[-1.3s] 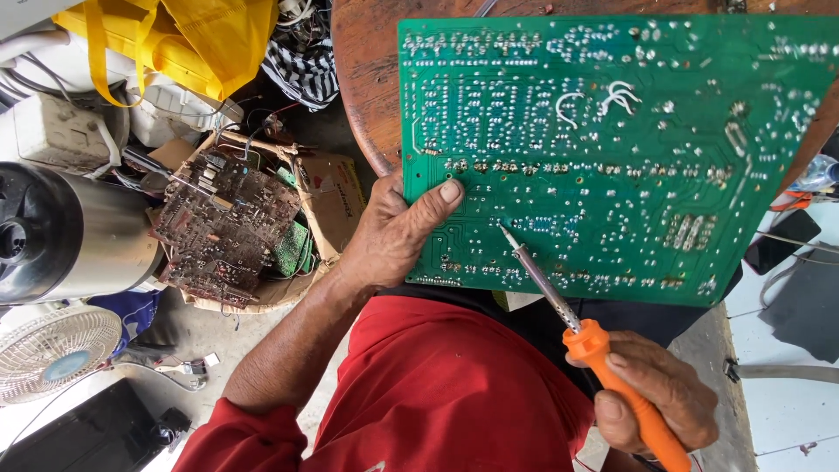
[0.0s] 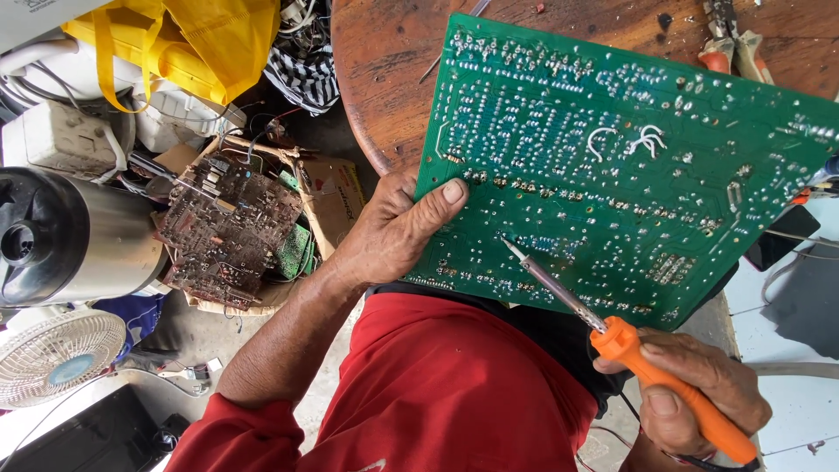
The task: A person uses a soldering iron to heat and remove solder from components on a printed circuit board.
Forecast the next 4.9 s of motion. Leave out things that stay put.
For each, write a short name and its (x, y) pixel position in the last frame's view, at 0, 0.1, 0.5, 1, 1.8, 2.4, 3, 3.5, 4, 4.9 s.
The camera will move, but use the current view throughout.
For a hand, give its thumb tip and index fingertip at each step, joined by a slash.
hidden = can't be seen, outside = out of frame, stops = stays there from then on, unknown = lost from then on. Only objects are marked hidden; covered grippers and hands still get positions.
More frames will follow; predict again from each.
green circuit board: (596, 177) (599, 175) (599, 171) (589, 160) (566, 147) (574, 152) (591, 162) (559, 132) (539, 130) (540, 149)
orange-handled soldering iron: (627, 351) (626, 347) (625, 343) (612, 352) (578, 351) (594, 352) (618, 346) (589, 351) (618, 363) (740, 165)
left hand: (459, 189)/(481, 201) (459, 187)/(489, 195) (455, 181)/(481, 179) (441, 180)/(429, 210) (431, 177)/(459, 175) (426, 180)/(453, 169) (438, 180)/(471, 163) (436, 189)/(457, 152) (424, 189)/(440, 175) (385, 120)/(458, 138)
right hand: (657, 387)/(656, 345) (658, 382)/(656, 341) (657, 373)/(654, 336) (631, 396)/(634, 350) (577, 381)/(586, 360) (609, 393)/(616, 357) (648, 384)/(645, 340) (593, 394)/(613, 359) (607, 395)/(620, 397) (681, 204)/(733, 196)

